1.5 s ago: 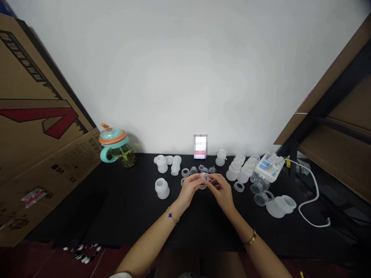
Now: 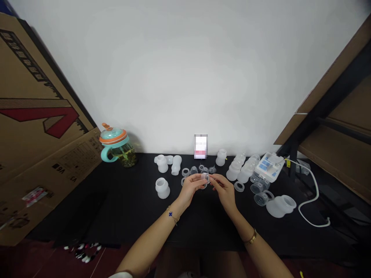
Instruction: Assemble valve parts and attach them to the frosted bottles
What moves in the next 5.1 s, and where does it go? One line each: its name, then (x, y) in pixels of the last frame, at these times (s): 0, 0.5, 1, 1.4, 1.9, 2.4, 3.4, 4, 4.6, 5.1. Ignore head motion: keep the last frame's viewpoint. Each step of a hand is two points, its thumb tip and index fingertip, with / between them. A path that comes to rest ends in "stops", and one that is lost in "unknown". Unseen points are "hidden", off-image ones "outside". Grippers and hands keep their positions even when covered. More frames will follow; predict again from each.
right hand: (211, 178)/(208, 176) (211, 180)/(208, 178) (207, 181)/(205, 174) (206, 182)/(205, 176) (206, 182)/(205, 179) (208, 180)/(208, 176) (209, 181)/(209, 180) (209, 180)/(209, 176) (207, 184)/(209, 182) (208, 184)/(211, 185)

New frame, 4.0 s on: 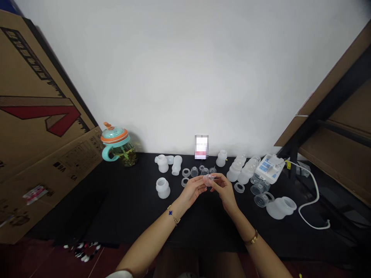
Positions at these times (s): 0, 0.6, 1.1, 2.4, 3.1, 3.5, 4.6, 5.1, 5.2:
right hand: (209, 181)/(209, 177) (208, 184)/(209, 183) (208, 184)/(211, 186) (208, 184)/(213, 184) (206, 186)/(209, 181) (206, 187)/(206, 182) (207, 183)/(208, 177) (206, 185)/(206, 179) (206, 185)/(206, 180)

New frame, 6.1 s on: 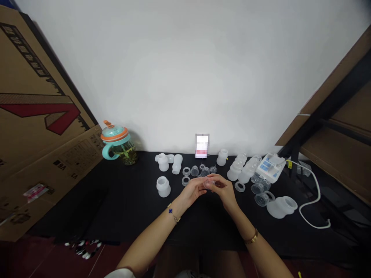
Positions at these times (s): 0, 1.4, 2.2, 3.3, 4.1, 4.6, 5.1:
translucent ring collar with valve: (209, 182) (213, 180) (208, 177) (208, 175) (207, 177) (202, 177) (197, 175)
left hand: (207, 177)/(209, 180) (211, 180)/(207, 177) (209, 178)/(208, 173) (198, 174)/(201, 167) (208, 179)/(207, 176) (204, 176)/(204, 178) (199, 171)/(199, 171)
right hand: (207, 184)/(208, 182) (215, 174)/(209, 176) (217, 172)/(208, 169) (220, 172)/(210, 170) (214, 176)/(210, 176) (212, 177)/(210, 180) (213, 175)/(214, 187)

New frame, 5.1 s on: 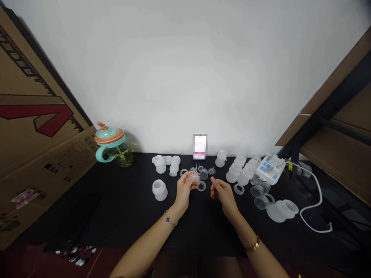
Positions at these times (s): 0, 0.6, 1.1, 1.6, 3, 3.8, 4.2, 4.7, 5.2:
translucent ring collar with valve: (194, 178) (193, 175) (193, 175) (194, 176) (209, 180) (208, 180) (209, 179) (206, 183) (210, 181)
frosted bottle: (159, 190) (159, 190) (159, 190) (159, 190) (159, 190) (161, 185) (185, 180) (197, 195) (202, 183)
clear dome cap: (203, 174) (203, 174) (203, 174) (205, 178) hidden (196, 181) (196, 181) hidden hidden
left hand: (197, 174)/(197, 174) (194, 174)/(195, 173) (195, 174)/(195, 173) (196, 175)/(196, 174) (199, 183)/(204, 173) (172, 178)/(177, 167) (183, 179)/(195, 171) (197, 189)/(208, 187) (207, 188)/(199, 167)
right hand: (211, 177)/(212, 190) (216, 179)/(218, 182) (210, 181)/(208, 175) (204, 181)/(203, 173) (212, 180)/(210, 178) (213, 180)/(211, 177) (215, 176)/(211, 176) (208, 181)/(199, 185) (212, 177)/(201, 179)

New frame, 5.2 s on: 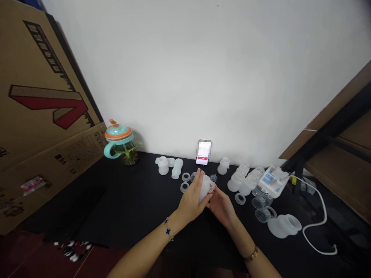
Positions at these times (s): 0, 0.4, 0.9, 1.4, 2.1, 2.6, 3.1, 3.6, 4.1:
left hand: (209, 194)/(203, 172) (207, 190)/(200, 172) (205, 181)/(204, 180) (207, 185)/(206, 182) stops
right hand: (214, 183)/(203, 184) (216, 182)/(206, 183) (219, 181)/(213, 183) (219, 181)/(212, 185) (217, 185)/(213, 180) (214, 191)/(213, 179) (213, 186)/(213, 181) (212, 187)/(213, 179) (216, 187)/(214, 179)

